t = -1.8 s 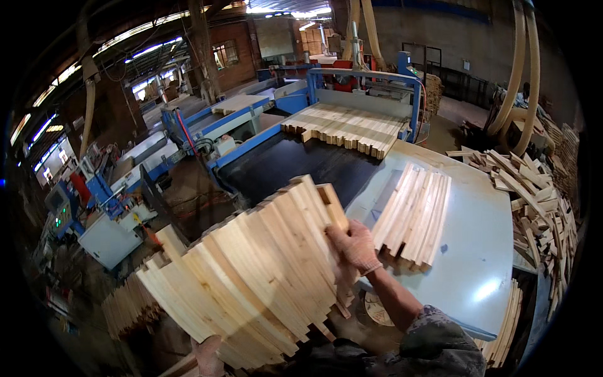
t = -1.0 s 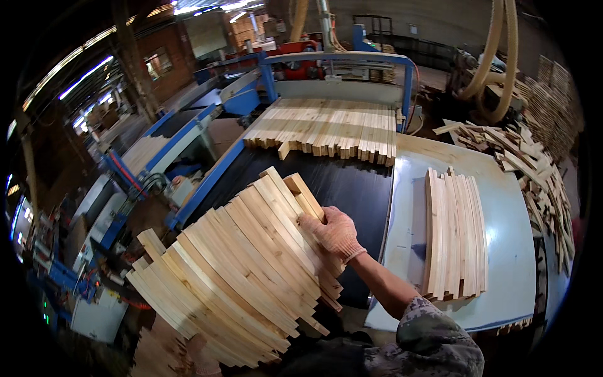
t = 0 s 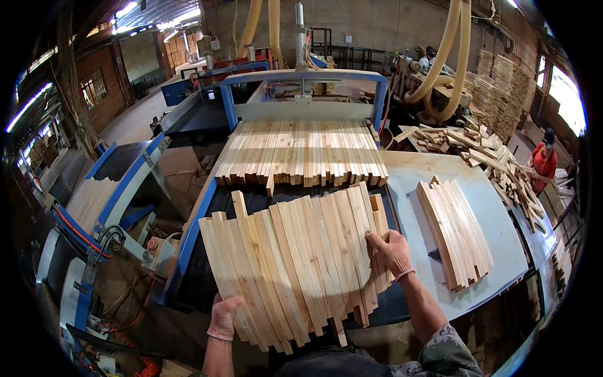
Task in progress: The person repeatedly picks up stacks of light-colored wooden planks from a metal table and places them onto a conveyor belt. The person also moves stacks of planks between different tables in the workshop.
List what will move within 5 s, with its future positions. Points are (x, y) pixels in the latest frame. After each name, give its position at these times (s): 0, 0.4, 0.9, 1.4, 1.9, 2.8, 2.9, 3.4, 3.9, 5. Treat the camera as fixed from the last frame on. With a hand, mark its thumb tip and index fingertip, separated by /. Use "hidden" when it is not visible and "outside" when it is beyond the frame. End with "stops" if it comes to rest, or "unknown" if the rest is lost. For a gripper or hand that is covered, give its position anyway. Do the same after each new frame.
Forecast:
wide stack of uneven wooden planks: (297, 264) (309, 261) (322, 261) (326, 264) (315, 268) (284, 260) (277, 253) (249, 241) (271, 238) (283, 246)
narrow stack of wooden planks: (454, 232) (454, 232) (454, 232) (454, 232) (454, 232) (454, 232) (454, 232) (454, 232) (454, 232) (405, 239)
left hand: (234, 302)/(239, 287) (241, 296)/(246, 281) (247, 296)/(252, 284) (254, 292)/(261, 281) (260, 289)/(264, 279) (244, 264)/(252, 261) (237, 255)/(246, 251) (222, 234)/(205, 228) (282, 259)/(278, 244) (400, 288)/(380, 265)
right hand: (367, 235)/(381, 247) (374, 235)/(386, 241) (379, 236)/(391, 245) (381, 238)/(392, 247) (378, 240)/(387, 246) (353, 247)/(363, 252) (345, 247)/(357, 252) (312, 244)/(331, 253) (304, 243)/(314, 243) (419, 245)/(429, 247)

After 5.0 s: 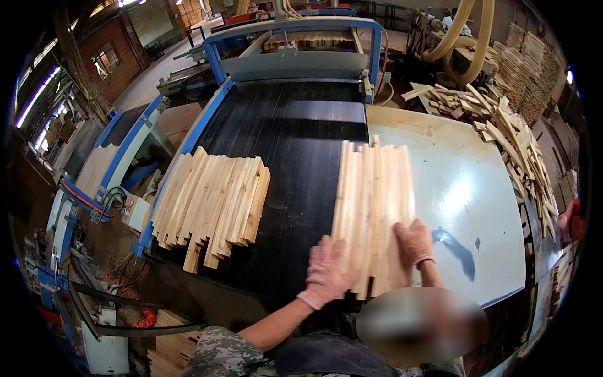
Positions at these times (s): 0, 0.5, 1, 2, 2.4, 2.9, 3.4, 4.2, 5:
narrow stack of wooden planks: (374, 217) (315, 214) (328, 229) stops
left hand: (358, 273)/(339, 241) (282, 272)/(267, 246) (369, 351)/(381, 343) (433, 351)/(431, 349) (469, 366)/(466, 366) outside unknown
right hand: (398, 226)/(412, 230) (330, 245)/(331, 231) (365, 352)/(362, 348) outside outside unknown

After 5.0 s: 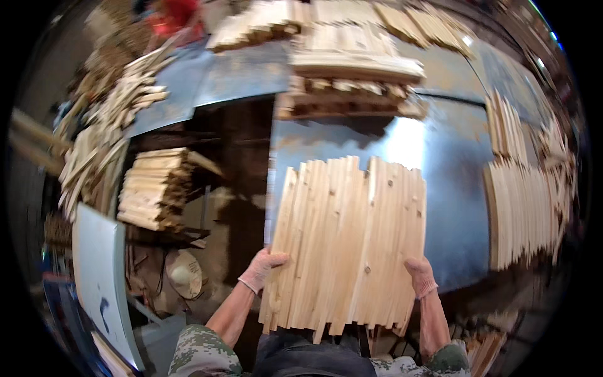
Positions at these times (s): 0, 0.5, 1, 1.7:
wide stack of knotty wooden planks: (347, 245) (188, 247) (124, 296) (107, 295)
left hand: (287, 257)/(290, 247) (142, 299)/(147, 282) (117, 336)/(123, 329) (101, 318)/(103, 323)
right hand: (409, 259)/(407, 257) (240, 234)/(243, 222) (110, 266)/(112, 263) (91, 262)/(95, 261)

